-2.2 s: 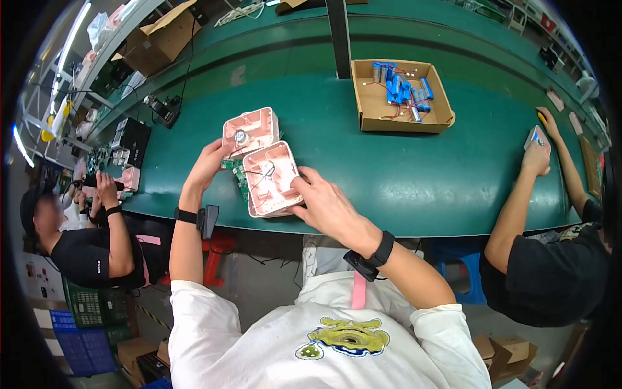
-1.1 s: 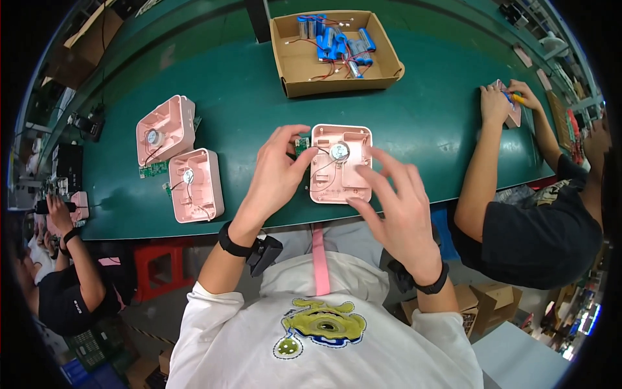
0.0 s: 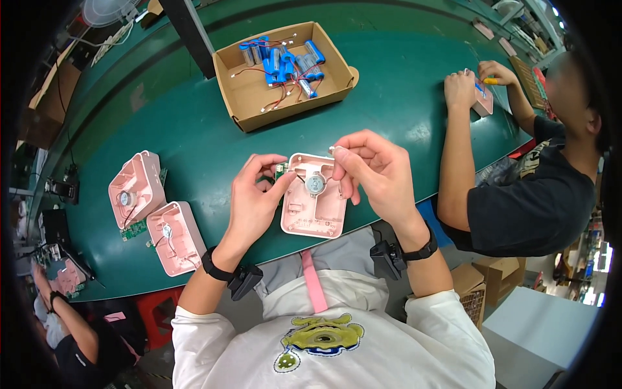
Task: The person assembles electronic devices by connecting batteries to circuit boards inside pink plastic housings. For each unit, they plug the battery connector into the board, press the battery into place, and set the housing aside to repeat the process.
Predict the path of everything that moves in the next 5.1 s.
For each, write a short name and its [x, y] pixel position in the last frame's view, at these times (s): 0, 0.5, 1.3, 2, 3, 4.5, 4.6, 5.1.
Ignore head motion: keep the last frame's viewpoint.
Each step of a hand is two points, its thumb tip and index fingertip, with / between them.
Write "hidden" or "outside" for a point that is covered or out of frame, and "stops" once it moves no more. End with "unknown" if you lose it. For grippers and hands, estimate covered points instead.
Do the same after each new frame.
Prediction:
blue battery with wire lead: hidden hidden hidden [302, 88] [312, 86] [311, 166] [328, 163] [322, 176]
right hand: [338, 153]/[333, 152] [300, 167]/[306, 167] [303, 171]/[307, 170] [302, 169]/[304, 165] [316, 87]/[308, 86] [312, 148]/[315, 146] [312, 170]/[317, 167] [306, 179]/[309, 176]

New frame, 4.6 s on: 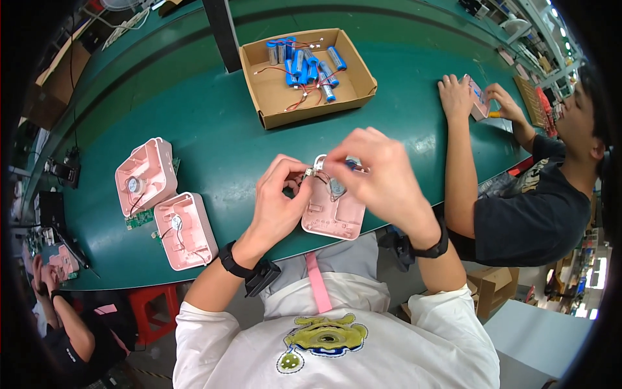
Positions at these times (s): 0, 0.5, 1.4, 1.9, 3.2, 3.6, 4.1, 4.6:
pink plastic housing with speaker: [333, 199] [333, 199] [354, 205] [380, 149] stops
blue battery with wire lead: [354, 164] [345, 177] [356, 170] [413, 169] stops
green circuit board: [303, 176] [307, 175] [332, 172] [419, 162] stops
green circuit board: [156, 234] [156, 234] [156, 234] [156, 234] [257, 199] [255, 194] [256, 192] [259, 191]
left hand: [308, 179]/[307, 171] [311, 179]/[308, 172] [327, 194]/[321, 168] [282, 247]/[270, 226] [267, 205]/[260, 199] [262, 196]/[255, 193] [263, 195]/[257, 185] [264, 196]/[259, 184]
right hand: [335, 170]/[340, 168] [326, 179]/[329, 177] [352, 162]/[352, 158] [410, 118]/[410, 109] [283, 186]/[274, 183] [288, 182]/[285, 180] [279, 190]/[280, 186] [279, 191]/[280, 189]

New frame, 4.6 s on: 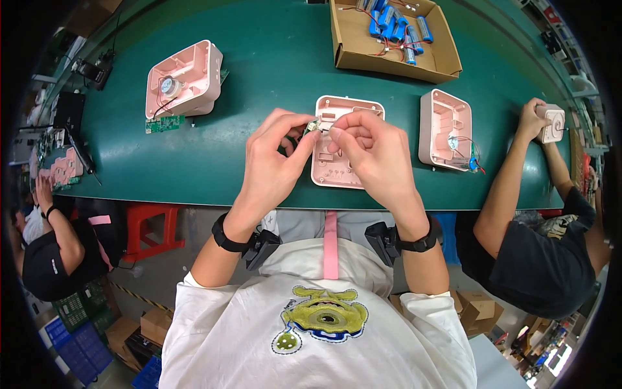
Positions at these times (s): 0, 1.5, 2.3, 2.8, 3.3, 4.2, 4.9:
blue battery with wire lead: hidden hidden [407, 42] [402, 34] [419, 27] [392, 111] [393, 113]
green circuit board: [311, 127] [329, 120] [345, 116] [346, 112] [348, 111] stops
left hand: [314, 135]/[312, 121] [329, 128]/[333, 113] [351, 121]/[351, 113] [348, 117]/[348, 109] [349, 119]/[350, 111] [352, 120]/[355, 109] [350, 119]/[354, 107]
right hand: [334, 134]/[334, 133] [348, 120]/[347, 117] [410, 28]/[413, 25] [416, 45]/[412, 44] [445, 14]/[426, 0] [412, 89]/[406, 88] [401, 84]/[398, 74]

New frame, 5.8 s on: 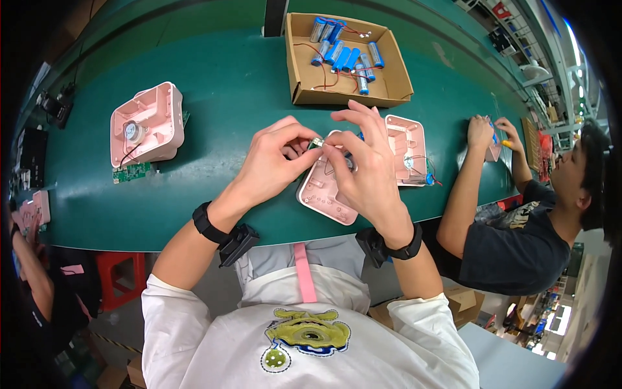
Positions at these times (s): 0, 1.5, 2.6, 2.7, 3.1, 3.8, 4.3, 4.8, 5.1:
pink plastic housing with speaker: [328, 185] [328, 185] [328, 185] [328, 185] [328, 185] [328, 185] [346, 178] [365, 169] [399, 166]
blue battery with wire lead: hidden hidden hidden hidden hidden [358, 135] [340, 142] [349, 142] [382, 146]
green circuit board: [314, 144] [317, 146] [311, 150] [311, 149] [312, 149] [307, 142] [327, 201] [361, 194] [390, 191]
right hand: [331, 147]/[334, 145] [331, 150]/[334, 149] [327, 156]/[328, 156] [326, 156]/[327, 157] [326, 154]/[329, 156] [329, 177]/[347, 146] [324, 217]/[361, 177] [350, 217]/[394, 179] [370, 185]/[415, 158]

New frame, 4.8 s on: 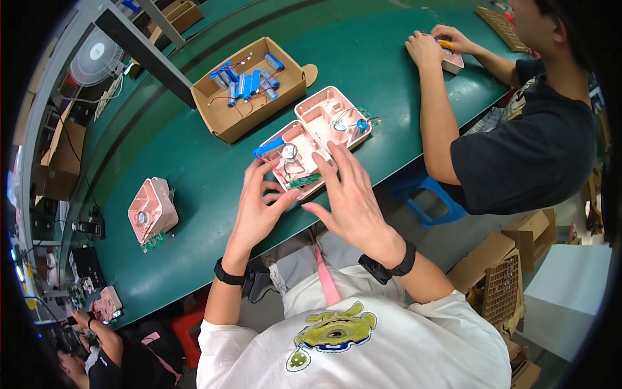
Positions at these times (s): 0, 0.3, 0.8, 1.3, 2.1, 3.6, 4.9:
pink plastic housing with speaker: [294, 159] [331, 137] [336, 114] [299, 113] stops
pink plastic housing with speaker: [152, 211] [152, 211] [147, 208] [183, 203] [275, 185] stops
blue battery with wire lead: [269, 148] [307, 131] [326, 103] stops
green circuit board: [304, 181] [338, 162] [352, 145] [367, 128] stops
green circuit board: [153, 242] [153, 242] [157, 241] [162, 239] [247, 186] [257, 176] [255, 179]
left hand: [294, 191]/[276, 162] [307, 174]/[301, 148] [167, 224]/[157, 215] [196, 237]/[193, 230] [239, 193]/[231, 181] [260, 181]/[255, 171] [258, 183]/[254, 174]
right hand: [313, 204]/[320, 153] [325, 168]/[342, 121] [340, 140]/[347, 95] [254, 170]/[245, 145] [267, 179]/[260, 172] [268, 169]/[269, 166] [269, 138]/[266, 135]

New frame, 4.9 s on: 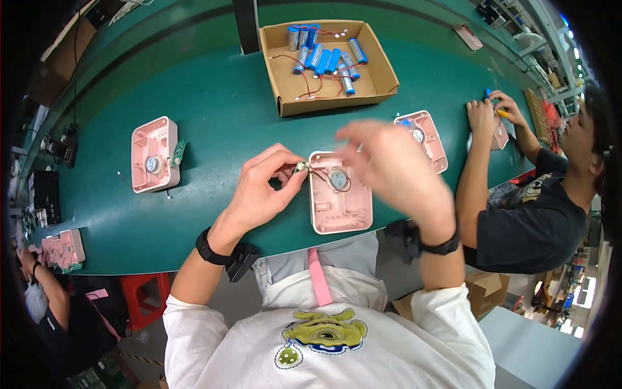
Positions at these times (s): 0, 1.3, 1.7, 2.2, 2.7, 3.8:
blue battery with wire lead: [358, 52] [332, 166] [343, 161] [339, 162] hidden hidden
right hand: [350, 140]/[345, 134] [356, 104]/[344, 96] [348, 136]/[339, 129] [345, 152]/[340, 145] [323, 174]/[327, 174] [320, 178]/[321, 180]

